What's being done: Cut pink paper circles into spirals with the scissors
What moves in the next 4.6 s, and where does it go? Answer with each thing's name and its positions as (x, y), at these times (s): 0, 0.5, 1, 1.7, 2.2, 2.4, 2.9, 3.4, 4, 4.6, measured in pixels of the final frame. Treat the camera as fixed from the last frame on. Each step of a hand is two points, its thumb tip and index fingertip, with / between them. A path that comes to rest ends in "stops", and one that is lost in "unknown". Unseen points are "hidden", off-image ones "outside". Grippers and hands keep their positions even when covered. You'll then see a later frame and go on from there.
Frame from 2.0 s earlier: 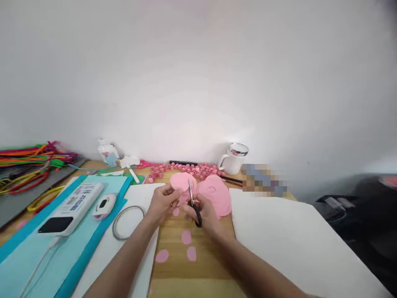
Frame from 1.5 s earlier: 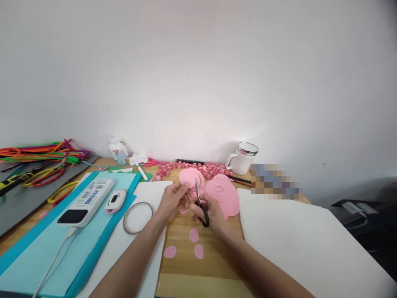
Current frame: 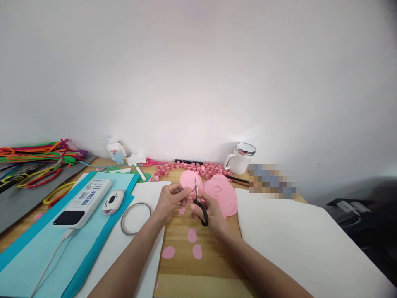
right hand: (187, 206)/(193, 204) (186, 206)/(192, 207) (185, 209)/(191, 201) (187, 208)/(190, 202) (188, 206)/(193, 205) (188, 205)/(192, 206) (183, 209)/(190, 208) (187, 206)/(191, 202) (186, 208)/(192, 206) (181, 212)/(188, 210)

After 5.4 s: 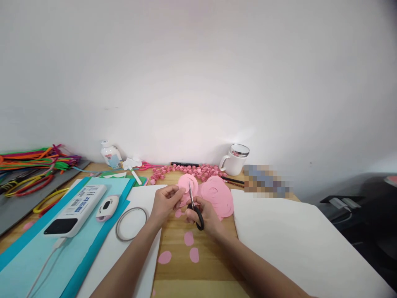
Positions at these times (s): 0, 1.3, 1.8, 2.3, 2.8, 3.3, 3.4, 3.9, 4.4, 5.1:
black-handled scissors: (194, 208) (193, 206) (192, 208) (190, 207) (206, 198) (205, 197) (204, 197) (225, 189) (227, 189) (208, 193)
pink paper circle cut into a spiral: (187, 185) (188, 186) (184, 190) (184, 189) (191, 197) (189, 199) (188, 198) (210, 182) (208, 190) (208, 189)
leaf-shaped pink paper scrap: hidden hidden hidden hidden hidden hidden hidden (200, 226) (199, 263) (199, 263)
left hand: (186, 190)/(180, 201) (184, 190)/(181, 197) (178, 183)/(176, 190) (178, 184)/(178, 192) (187, 191)/(186, 193) (186, 192)/(187, 194) (180, 188)/(181, 190) (198, 227)/(195, 226) (182, 205)/(184, 198) (174, 198)/(176, 203)
right hand: (182, 214)/(190, 210) (182, 212)/(188, 206) (179, 216)/(186, 212) (178, 216)/(187, 211) (195, 193)/(197, 193) (189, 199)/(198, 192) (188, 200)/(197, 193) (214, 181)/(221, 180) (218, 182)/(225, 179) (195, 191)/(200, 190)

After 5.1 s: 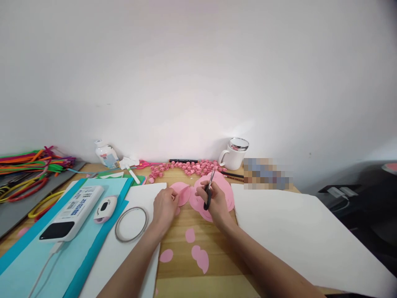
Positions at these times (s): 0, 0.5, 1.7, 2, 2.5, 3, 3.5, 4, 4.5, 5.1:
black-handled scissors: (209, 190) (213, 188) (197, 203) (196, 202) (199, 202) (198, 202) (198, 202) (198, 202) (196, 203) (198, 201)
pink paper circle: (181, 193) (191, 184) (179, 180) (179, 180) (182, 180) (182, 179) (184, 181) stops
left hand: (175, 196)/(177, 201) (192, 194)/(189, 200) (188, 188)/(189, 199) (189, 189)/(188, 201) (190, 191)/(187, 203) (188, 187)/(185, 198) (189, 191)/(182, 204) stops
right hand: (196, 189)/(201, 187) (198, 188)/(206, 184) (184, 209)/(190, 203) (184, 207)/(189, 204) (185, 205)/(191, 201) (184, 206)/(191, 204) (185, 206)/(192, 200) (186, 205)/(191, 200) (183, 207)/(191, 205) (186, 204)/(191, 200)

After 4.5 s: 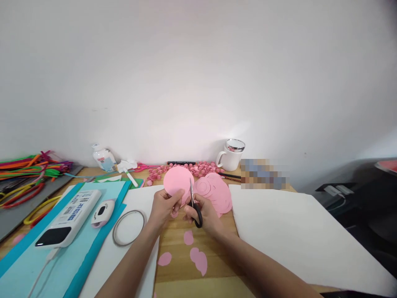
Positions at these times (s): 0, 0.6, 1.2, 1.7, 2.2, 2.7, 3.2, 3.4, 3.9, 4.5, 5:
right hand: (181, 209)/(188, 207) (184, 206)/(189, 202) (182, 208)/(189, 206) (183, 206)/(190, 201) (184, 206)/(190, 194) (184, 205)/(190, 190) stops

